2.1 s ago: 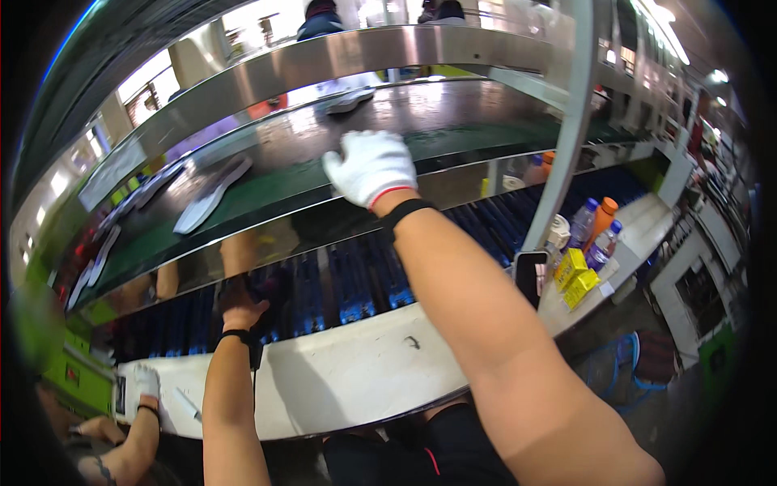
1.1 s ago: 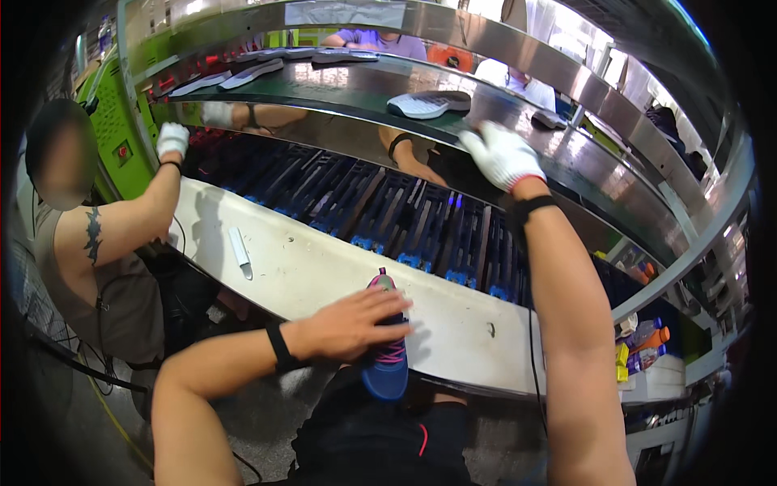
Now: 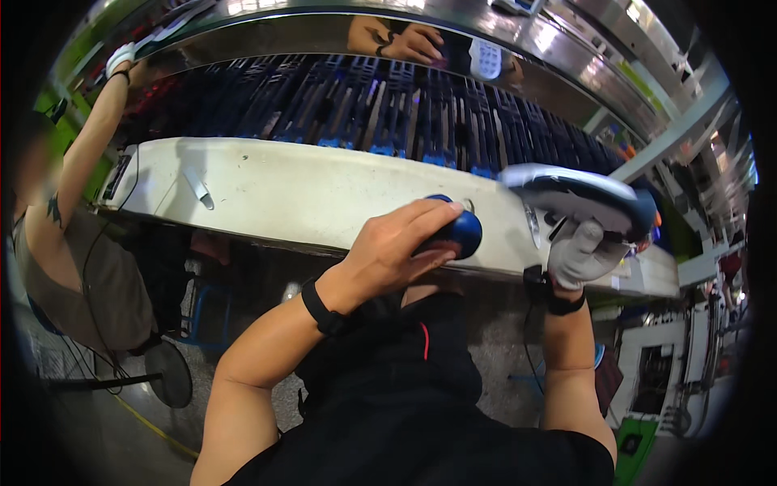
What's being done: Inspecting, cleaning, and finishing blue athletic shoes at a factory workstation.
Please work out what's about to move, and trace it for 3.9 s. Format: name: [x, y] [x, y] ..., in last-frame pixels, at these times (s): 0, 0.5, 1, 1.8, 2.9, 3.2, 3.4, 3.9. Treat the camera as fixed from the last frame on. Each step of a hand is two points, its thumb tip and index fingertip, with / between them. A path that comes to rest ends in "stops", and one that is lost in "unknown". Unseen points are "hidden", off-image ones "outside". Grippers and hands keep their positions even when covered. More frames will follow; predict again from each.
blue shoe upper with pink laces: [449, 228] [452, 241] [445, 248] [421, 248] [354, 255] [351, 257] [351, 260] [375, 259]
white and blue shoe sole: [577, 197] [465, 284] [455, 287] [420, 278] [354, 280] [352, 278] [352, 281] [377, 286]
left hand: [449, 256]/[459, 206] [425, 277]/[422, 260] [444, 305]/[415, 282] [415, 314]/[404, 227] [340, 300]/[310, 263] [341, 299]/[311, 264] [340, 302]/[310, 267] [344, 314]/[339, 257]
right hand: [585, 218]/[594, 197] [481, 306]/[463, 277] [447, 313]/[471, 292] [411, 293]/[448, 287] [384, 284]/[394, 255] [383, 278]/[387, 248] [382, 283]/[386, 251] [403, 286]/[433, 277]

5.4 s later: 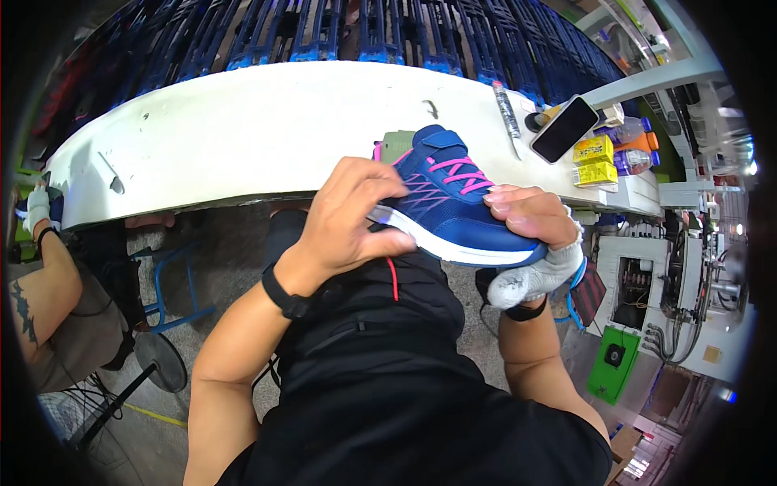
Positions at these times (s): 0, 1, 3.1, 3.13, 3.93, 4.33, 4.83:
blue shoe upper with pink laces: [449, 194] [358, 105] [321, 190] [316, 190] [307, 198] [315, 201] [324, 204]
white and blue shoe sole: [447, 249] [434, 85] [326, 241] [321, 239] [313, 240] [326, 242] [340, 245]
left hand: [417, 246]/[400, 188] [349, 149]/[345, 55] [308, 267]/[315, 163] [304, 266]/[309, 166] [303, 261]/[280, 180] [305, 266]/[291, 191] [309, 284]/[310, 210]
right hand: [474, 308]/[511, 222] [405, 68]/[428, 21] [352, 225]/[380, 190] [351, 227]/[376, 195] [358, 229]/[379, 195] [357, 221]/[386, 172] [373, 242]/[380, 158]

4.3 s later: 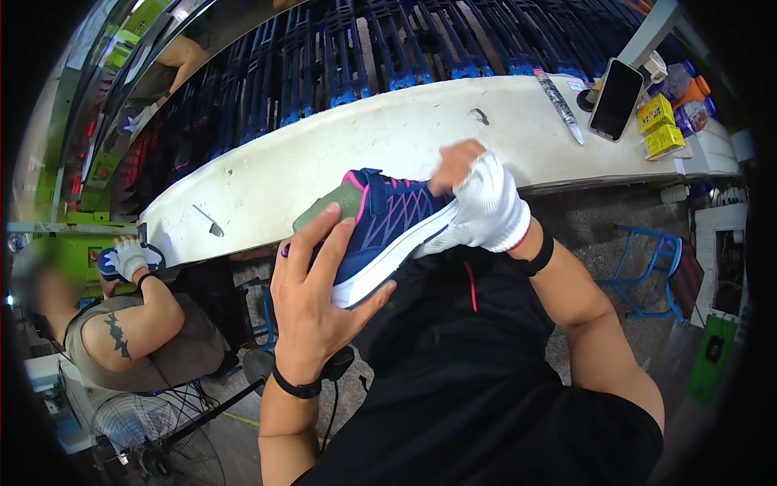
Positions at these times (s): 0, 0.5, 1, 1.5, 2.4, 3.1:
blue shoe upper with pink laces: [376, 225] [388, 226] [391, 205] [539, 169] [553, 156] [557, 176]
white and blue shoe sole: [391, 259] [407, 259] [408, 250] [540, 207] [555, 187] [554, 202]
left hand: [376, 281]/[349, 220] [382, 296]/[366, 234] [408, 263]/[342, 173] [370, 165]/[364, 156] [380, 172]/[368, 170] [438, 205]/[423, 160]
right hand: [421, 236]/[435, 188] [442, 253]/[435, 174] [454, 235]/[466, 155] [582, 238]/[630, 140] [632, 185]/[639, 134] [630, 204]/[619, 162]

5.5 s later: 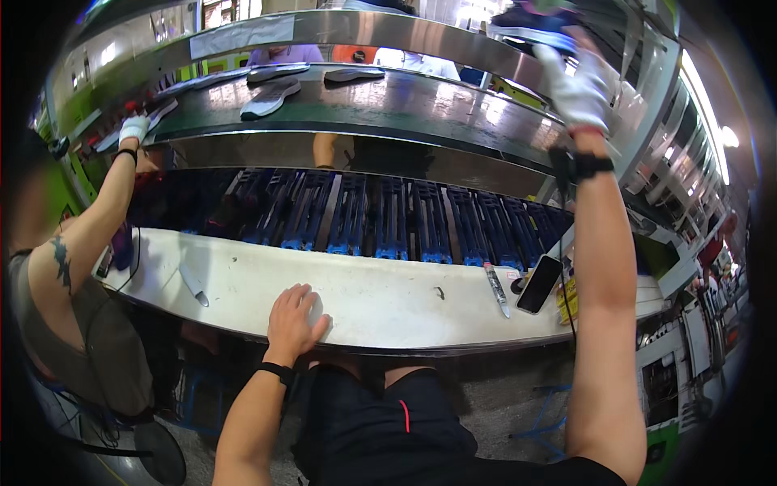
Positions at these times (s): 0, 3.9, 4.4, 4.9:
white and blue shoe sole: [270, 100] [270, 100] [270, 100] [314, 104]
left hand: [326, 318]/[315, 295] [331, 313]/[356, 289] [305, 321]/[300, 292] [289, 315]/[289, 294]

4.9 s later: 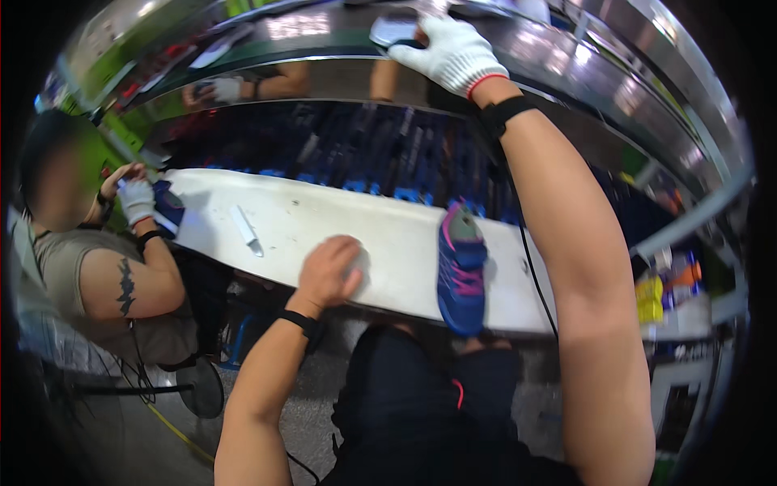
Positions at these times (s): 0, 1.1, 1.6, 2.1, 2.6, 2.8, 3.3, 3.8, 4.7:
blue shoe upper with pink laces: [463, 270] [500, 274] [505, 299] [505, 305] [504, 310] [503, 313] [477, 309] [436, 304] [425, 315]
white and blue shoe sole: [398, 30] [574, 324] [553, 359] [503, 354] [506, 358] [508, 359] [466, 345] [425, 334] [421, 342]
left hand: [355, 270]/[357, 248] [494, 293]/[495, 250] [485, 332]/[497, 289] [497, 369]/[475, 339] [500, 372]/[468, 346] [499, 370]/[464, 350] [476, 368]/[458, 306] [425, 356]/[412, 289] [404, 353]/[384, 287]
right hand: [397, 52]/[423, 33] [580, 339]/[596, 326] [584, 376]/[568, 344] [495, 375]/[519, 352] [494, 371]/[530, 353] [498, 371]/[534, 353] [462, 358]/[500, 348] [453, 348]/[475, 330] [437, 347]/[460, 326]

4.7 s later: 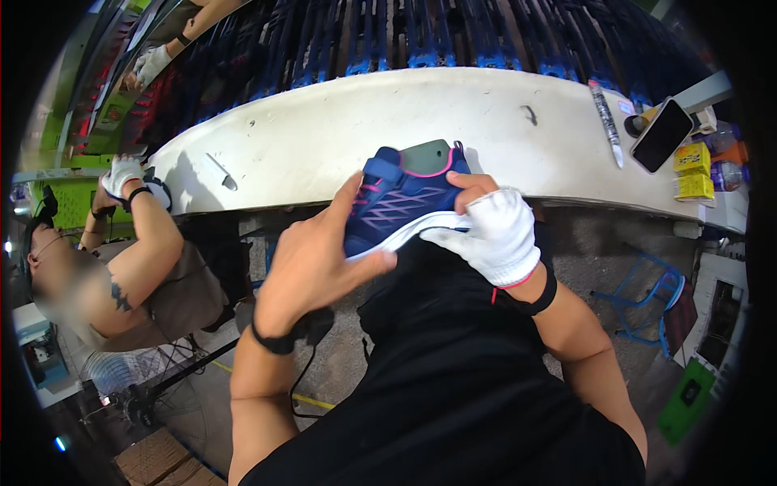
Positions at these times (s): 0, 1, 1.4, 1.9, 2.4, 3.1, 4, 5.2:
blue shoe upper with pink laces: [407, 198] [529, 199] [530, 189] [416, 144] [424, 116] [507, 133] [488, 112] [453, 122]
white and blue shoe sole: [410, 232] [532, 256] [527, 234] [476, 136] [490, 104] [551, 127] [532, 109] [506, 136]
left hand: [389, 251]/[350, 178] [518, 257]/[489, 200] [435, 198]/[441, 158] [419, 188]/[413, 92] [426, 147]/[408, 61] [501, 142]/[490, 68] [495, 111]/[483, 34] [449, 192]/[488, 73]
right hand: [436, 234]/[457, 203] [535, 281]/[585, 224] [623, 222]/[608, 203] [457, 214]/[472, 53] [513, 47]/[491, 17] [597, 65]/[558, 34] [566, 48]/[533, 23] [483, 187]/[543, 125]

